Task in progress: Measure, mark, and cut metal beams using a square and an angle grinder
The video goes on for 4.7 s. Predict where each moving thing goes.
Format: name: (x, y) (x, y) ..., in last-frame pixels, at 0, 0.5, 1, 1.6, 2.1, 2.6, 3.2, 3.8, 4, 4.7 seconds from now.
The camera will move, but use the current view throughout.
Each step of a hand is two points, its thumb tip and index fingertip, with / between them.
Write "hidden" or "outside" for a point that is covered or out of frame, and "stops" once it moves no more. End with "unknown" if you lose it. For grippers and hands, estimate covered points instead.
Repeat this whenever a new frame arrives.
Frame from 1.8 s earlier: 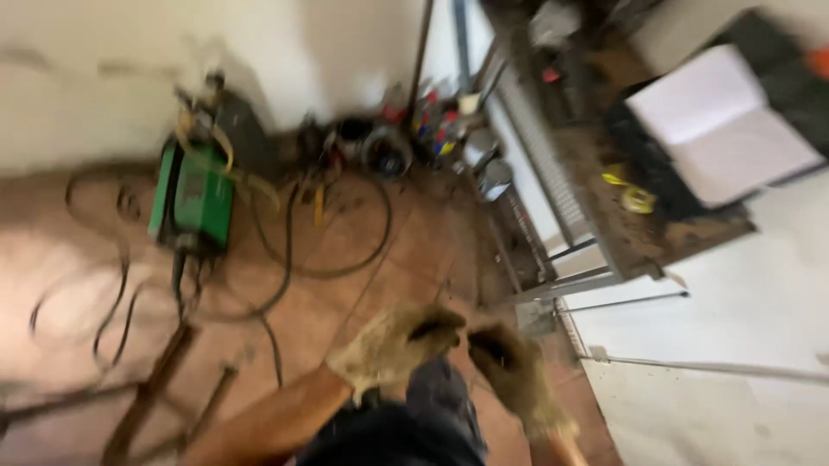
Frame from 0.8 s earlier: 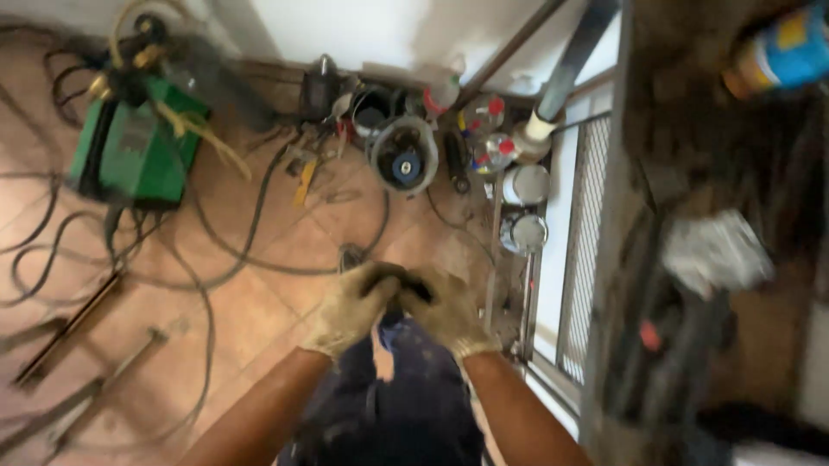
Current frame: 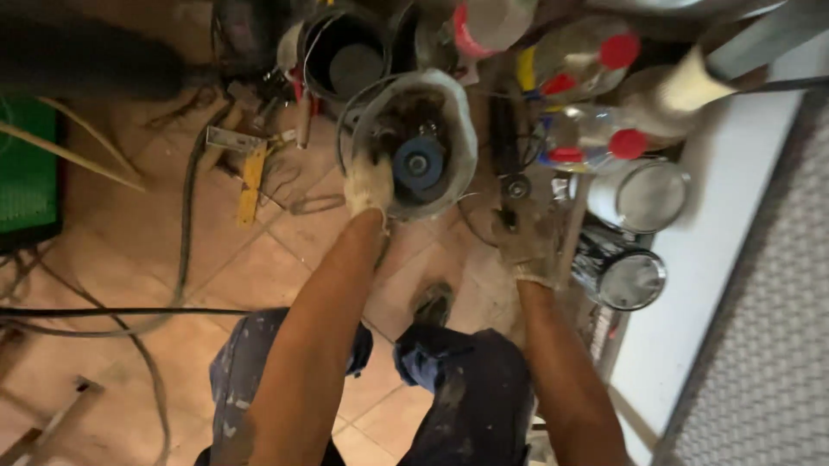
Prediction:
angle grinder: (508, 149) (508, 149) (507, 145) (438, 405) hidden hidden hidden hidden hidden outside
orange and black cutting disc: hidden hidden (414, 163) (323, 413) hidden outside outside outside outside outside
black grinder power cord with plug: (471, 227) (471, 227) (479, 232) hidden hidden hidden outside outside hidden hidden
left hand: (383, 153)/(376, 154) (396, 161)/(393, 168) (398, 148)/(396, 143) outside/(259, 386) unknown
right hand: (500, 216)/(515, 206) (519, 194)/(527, 194) (505, 189)/(512, 202) (466, 426)/(482, 402) unknown

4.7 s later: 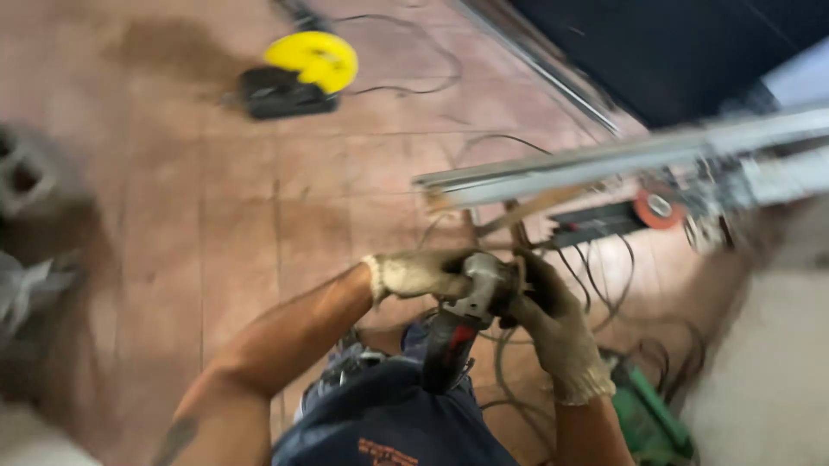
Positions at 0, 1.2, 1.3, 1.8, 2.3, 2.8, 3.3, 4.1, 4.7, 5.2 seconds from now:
angle grinder: (464, 321) (340, 366) (341, 365) hidden hidden hidden hidden hidden hidden hidden
small worn dark disc: hidden hidden hidden hidden hidden hidden hidden hidden (447, 316) (725, 404)
metal flange nut: hidden hidden hidden (344, 309) (369, 308) (363, 312) (365, 311) (400, 316) hidden hidden
right hand: (513, 299)/(521, 253) (378, 281)/(369, 284) (375, 287)/(368, 287) (319, 331)/(343, 294) (344, 329)/(366, 297) (337, 330)/(357, 308) (343, 332)/(359, 294) (400, 313)/(397, 301) (473, 308)/(469, 304) (738, 406)/(755, 408)

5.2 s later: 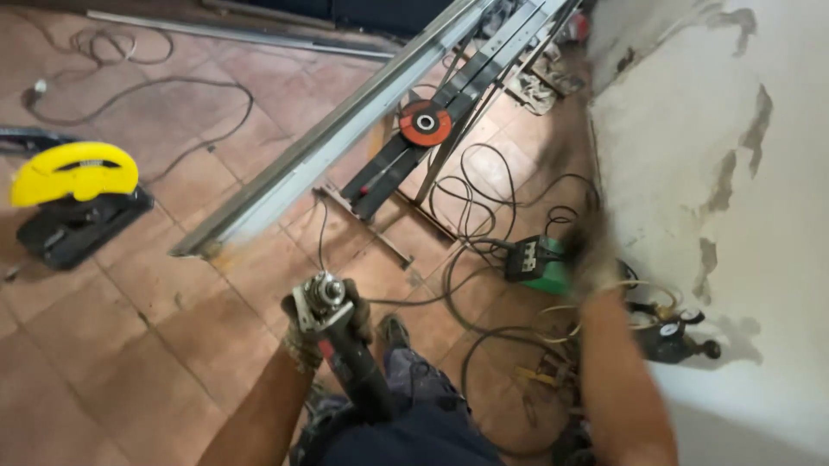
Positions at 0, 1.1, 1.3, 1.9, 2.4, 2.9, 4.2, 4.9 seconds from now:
orange and black cutting disc: (425, 123) (425, 110) (421, 108) (277, 338) (208, 403) hidden hidden hidden
metal flange nut: hidden hidden hidden hidden hidden (248, 416) (216, 434) (207, 433)
right hand: (581, 238)/(595, 230) (430, 109)/(449, 106) (429, 92)/(446, 99) (313, 382)/(313, 364) (211, 438)/(177, 397) (249, 428)/(221, 387) (231, 447)/(193, 424) (216, 458)/(193, 420)

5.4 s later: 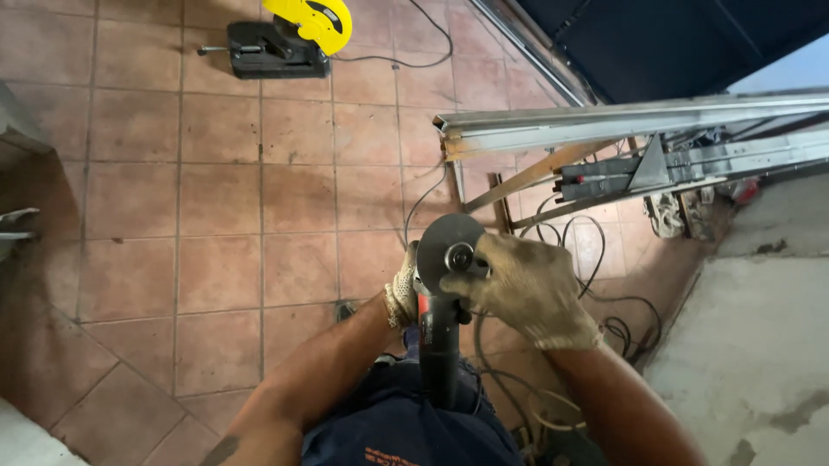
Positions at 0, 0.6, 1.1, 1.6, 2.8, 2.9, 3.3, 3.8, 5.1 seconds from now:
angle grinder: hidden hidden (433, 326) (423, 325) (425, 213) (419, 189) (335, 42) outside (752, 59)
orange and black cutting disc: hidden hidden (444, 254) (435, 257) (429, 152) (412, 121) outside outside (796, 64)
metal flange nut: (460, 258) (455, 248) hidden hidden (433, 153) (416, 123) outside outside (796, 64)
black grinder power cord with plug: hidden hidden (416, 204) (410, 203) (549, 67) (551, 61) outside outside outside
right hand: (448, 284)/(462, 251) (450, 309)/(460, 248) (409, 301)/(429, 213) (390, 301)/(408, 221) (430, 269)/(435, 228) (426, 240)/(422, 205) (302, 70)/(323, 46) outside outside

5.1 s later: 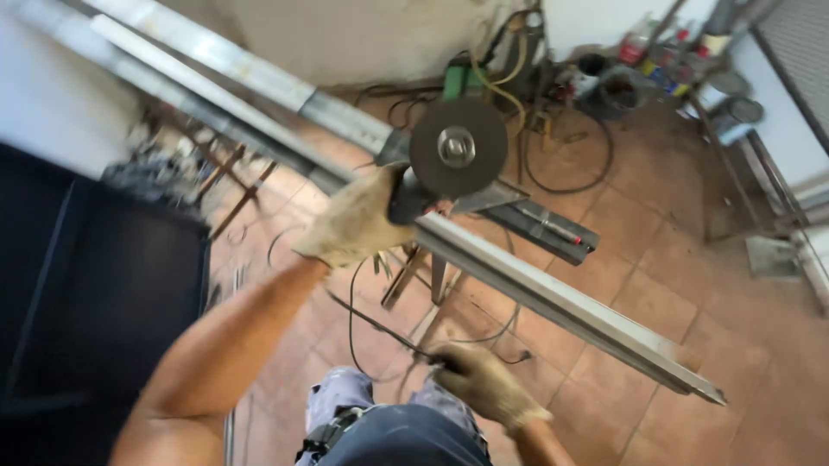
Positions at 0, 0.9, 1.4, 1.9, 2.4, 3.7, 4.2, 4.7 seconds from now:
angle grinder: (421, 188) (412, 159) (398, 161) stops
orange and black cutting disc: (457, 146) (442, 168) (452, 172) stops
metal flange nut: (455, 146) (442, 166) (452, 171) stops
black grinder power cord with plug: (389, 333) (326, 185) (308, 213) (259, 215) (307, 249) stops
left hand: (416, 228)/(422, 169) (370, 139)/(393, 132) (291, 202)/(319, 196) (331, 307)/(348, 304) (315, 328)/(321, 337) outside outside outside
right hand: (431, 377)/(425, 367) (336, 281)/(343, 275) (326, 263)/(338, 257) (309, 329)/(339, 330) (230, 420)/(303, 420) outside outside outside

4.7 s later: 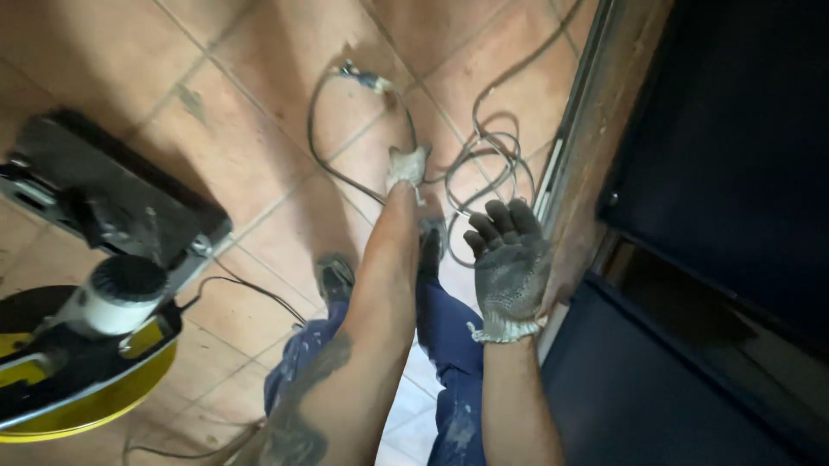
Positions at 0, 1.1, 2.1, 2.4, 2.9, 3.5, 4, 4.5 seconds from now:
extension cord with socket: (381, 85) outside outside outside outside outside outside outside
black chop saw power plug: (355, 74) (443, 438) hidden hidden outside stops
left hand: (434, 148)/(404, 147) outside outside outside outside outside outside outside
right hand: (545, 242)/(518, 209) outside outside outside outside outside outside outside

